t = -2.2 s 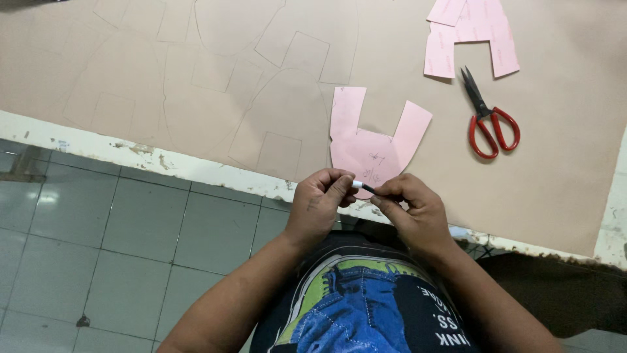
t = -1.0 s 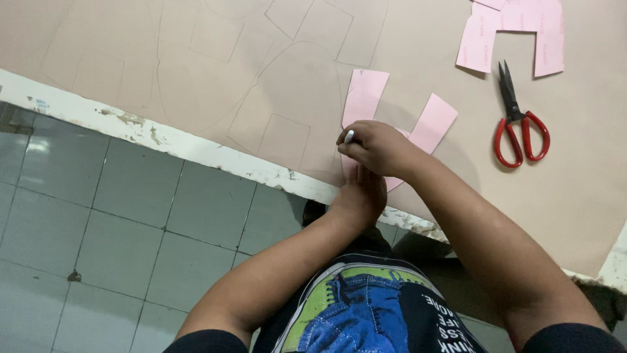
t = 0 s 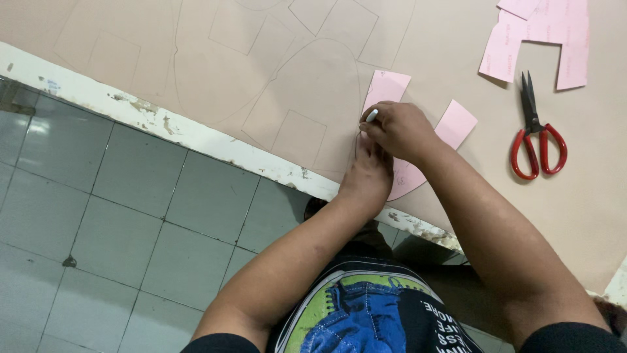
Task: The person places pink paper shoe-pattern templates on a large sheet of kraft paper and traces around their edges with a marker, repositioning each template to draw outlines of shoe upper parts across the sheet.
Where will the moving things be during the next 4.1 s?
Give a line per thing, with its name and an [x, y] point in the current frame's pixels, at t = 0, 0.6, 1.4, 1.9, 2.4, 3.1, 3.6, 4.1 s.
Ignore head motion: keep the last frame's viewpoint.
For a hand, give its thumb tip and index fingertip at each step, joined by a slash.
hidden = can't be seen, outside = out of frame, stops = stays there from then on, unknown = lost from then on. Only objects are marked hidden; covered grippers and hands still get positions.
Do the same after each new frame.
marker with white end: [372, 117] [379, 55] [392, 31] [428, 44] [420, 79] [459, 116] [497, 72] [508, 82]
left hand: [380, 167]/[382, 132] [371, 149]/[376, 100] [379, 132]/[381, 93] [372, 161]/[391, 89] [380, 168]/[389, 96] [398, 146]/[420, 115] [407, 148]/[442, 125] [414, 149]/[447, 128]
right hand: [363, 126]/[366, 124] [364, 62]/[369, 61] [376, 38]/[377, 41] [415, 50]/[417, 51] [409, 84]/[409, 82] [448, 122]/[449, 122] [483, 79]/[480, 87] [496, 85]/[493, 89]

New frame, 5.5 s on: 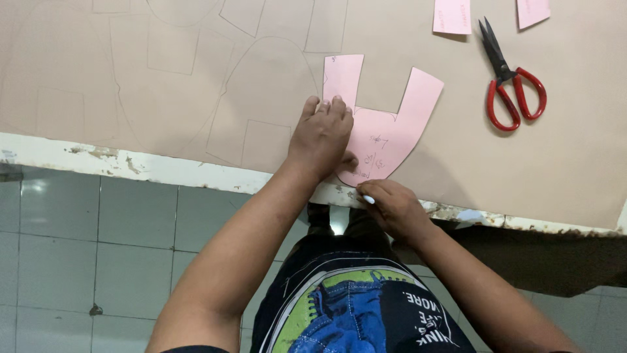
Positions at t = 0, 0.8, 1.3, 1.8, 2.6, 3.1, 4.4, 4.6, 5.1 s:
pink U-shaped template with handwriting: [375, 132] [375, 131] [371, 130] [376, 129] [459, 135] [460, 141] [471, 143] [473, 143] [476, 144]
marker with white end: [367, 198] [445, 111] [604, 98] [518, 92] [560, 188] [551, 187] [548, 188] [544, 187] [539, 190]
red-handled scissors: [505, 76] [505, 76] [582, 66] stops
left hand: [351, 162]/[345, 112] [338, 128]/[336, 108] [379, 165]/[350, 115] [396, 169]/[365, 123] [437, 198]/[438, 168] [431, 195]/[436, 176] [427, 197]/[432, 179] [424, 196]/[430, 178] [419, 196]/[425, 177]
right hand: [361, 202]/[360, 190] [448, 122]/[441, 104] [560, 99]/[613, 82] [485, 99]/[488, 79] [540, 196]/[549, 180] [534, 194]/[541, 182] [535, 195]/[538, 184] [531, 195]/[536, 185] [527, 196]/[531, 185]

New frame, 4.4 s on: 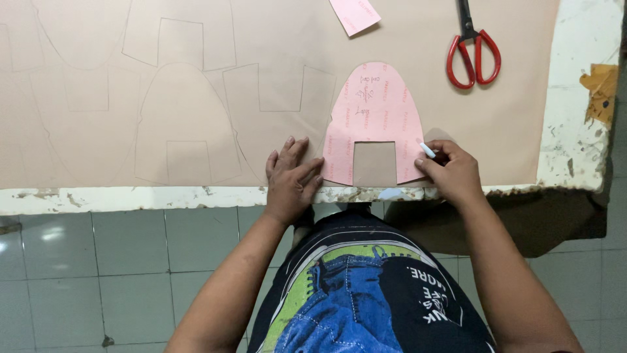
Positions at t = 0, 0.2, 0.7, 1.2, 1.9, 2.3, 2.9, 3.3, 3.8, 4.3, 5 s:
pink U-shaped template with handwriting: [373, 124] [372, 123] [369, 124] [361, 127] [363, 121] stops
marker with white end: [430, 152] [428, 152] [423, 155] [414, 158] [399, 160] [362, 114] [295, 165] [312, 108] [340, 52] [398, 85] [434, 178]
left hand: [320, 179]/[322, 162] [317, 178]/[319, 162] [312, 180]/[314, 162] [304, 181]/[304, 164] [318, 172]/[342, 135] [329, 163]/[343, 129] [348, 179]/[352, 156] [349, 165]/[352, 139] [344, 152]/[372, 128] [368, 168]/[381, 126] [381, 173]/[383, 123]
right hand: [419, 160]/[424, 150] [417, 161]/[423, 151] [412, 163]/[418, 152] [403, 165]/[410, 155] [390, 169]/[398, 158] [353, 127]/[362, 120] [298, 178]/[295, 171] [308, 117]/[310, 113] [330, 61]/[334, 53] [389, 89]/[394, 82] [423, 179]/[425, 175]

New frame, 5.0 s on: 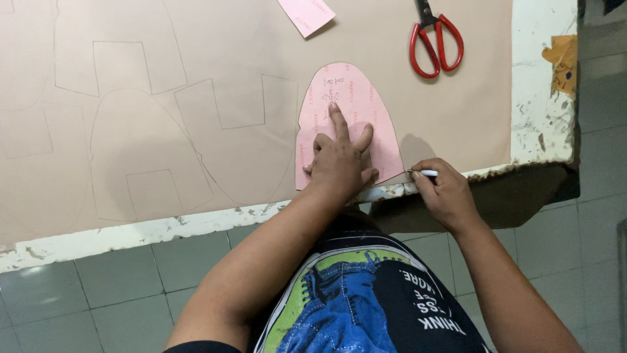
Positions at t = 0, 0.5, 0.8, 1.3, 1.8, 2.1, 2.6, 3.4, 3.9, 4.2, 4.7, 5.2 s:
pink U-shaped template with handwriting: [347, 126] [347, 126] [347, 126] [347, 126] [347, 126] [347, 126] [347, 126] [347, 126] [347, 126] [347, 126] [346, 123] [443, 121]
marker with white end: [426, 173] [407, 189] [402, 190] [399, 173] [388, 171] [381, 143] [353, 140] [351, 190] [328, 198] [317, 192] [408, 152] [530, 5]
left hand: [374, 175]/[369, 125] [379, 174]/[375, 122] [368, 166]/[376, 122] [328, 142]/[342, 109] [321, 137]/[338, 110] [317, 138]/[337, 111] [323, 126]/[330, 110] [307, 149]/[330, 113] [302, 158]/[329, 112] [308, 147]/[327, 113] [317, 161]/[303, 133] [424, 118]/[432, 116]
right hand: [416, 175]/[417, 170] [398, 188]/[399, 180] [393, 193]/[393, 183] [389, 177]/[393, 170] [381, 179]/[384, 171] [373, 152]/[376, 143] [345, 145]/[347, 136] [342, 196]/[340, 188] [324, 203]/[317, 191] [312, 197]/[308, 186] [396, 155]/[409, 135] [511, 3]/[510, 1]

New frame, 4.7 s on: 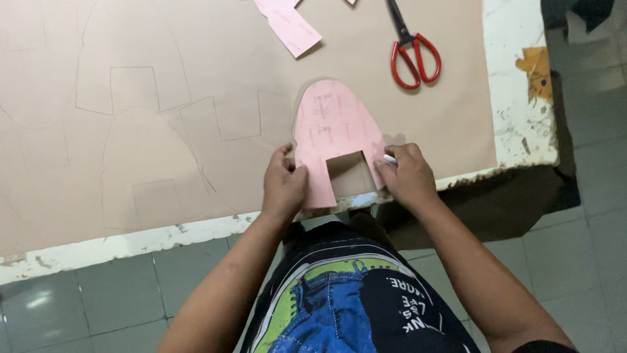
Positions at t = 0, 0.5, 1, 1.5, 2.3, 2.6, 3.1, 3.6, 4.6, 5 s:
pink U-shaped template with handwriting: [336, 137] [428, 128] [431, 129] [436, 124] [437, 123] [438, 124] [440, 125] [441, 124] [443, 118] [443, 118]
marker with white end: [390, 159] [486, 27] [493, 99] [497, 103] [494, 105] [492, 106] [487, 112] [485, 111] [485, 95] [414, 128]
left hand: [304, 167]/[293, 144] [395, 124]/[402, 121] [408, 129]/[399, 104] [400, 126]/[400, 105] [392, 126]/[397, 106] [392, 127]/[397, 105] [390, 132]/[394, 109] [409, 148]/[392, 108] [430, 171]/[430, 137] [432, 173]/[423, 154]
right hand: [379, 161]/[390, 143] [469, 26]/[469, 25] [479, 108]/[485, 99] [477, 114]/[489, 106] [473, 116]/[492, 110] [472, 116]/[492, 109] [472, 118]/[491, 113] [471, 119]/[490, 113] [469, 103]/[477, 98] [411, 138]/[409, 133]

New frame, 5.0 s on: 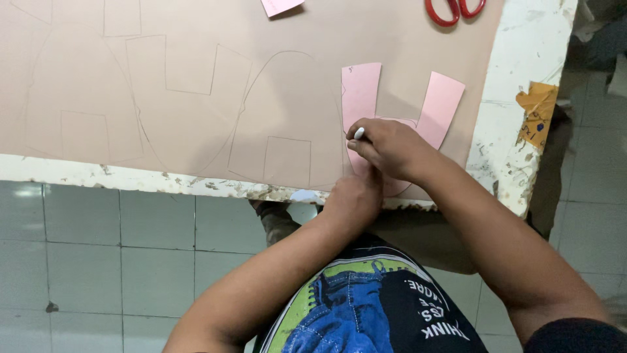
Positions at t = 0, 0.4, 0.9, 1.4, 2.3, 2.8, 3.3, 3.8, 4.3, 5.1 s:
marker with white end: [359, 134] [344, 135] [330, 100] [349, 49] [391, 90] [435, 105] [455, 47] [485, 65] [468, 133] [375, 185]
left hand: [373, 188]/[371, 165] [373, 185]/[373, 168] [373, 158]/[376, 135] [365, 154]/[366, 119] [359, 168]/[366, 126] [379, 150]/[398, 123] [385, 156]/[411, 122] [387, 154]/[412, 122] [390, 144]/[415, 122] [353, 136]/[365, 134]
right hand: [351, 144]/[354, 138] [342, 144]/[344, 140] [330, 111]/[339, 108] [342, 61]/[342, 56] [379, 97]/[382, 93] [420, 112]/[425, 110] [441, 54]/[444, 57] [469, 69]/[472, 66] [456, 134]/[459, 130] [368, 188]/[371, 180]

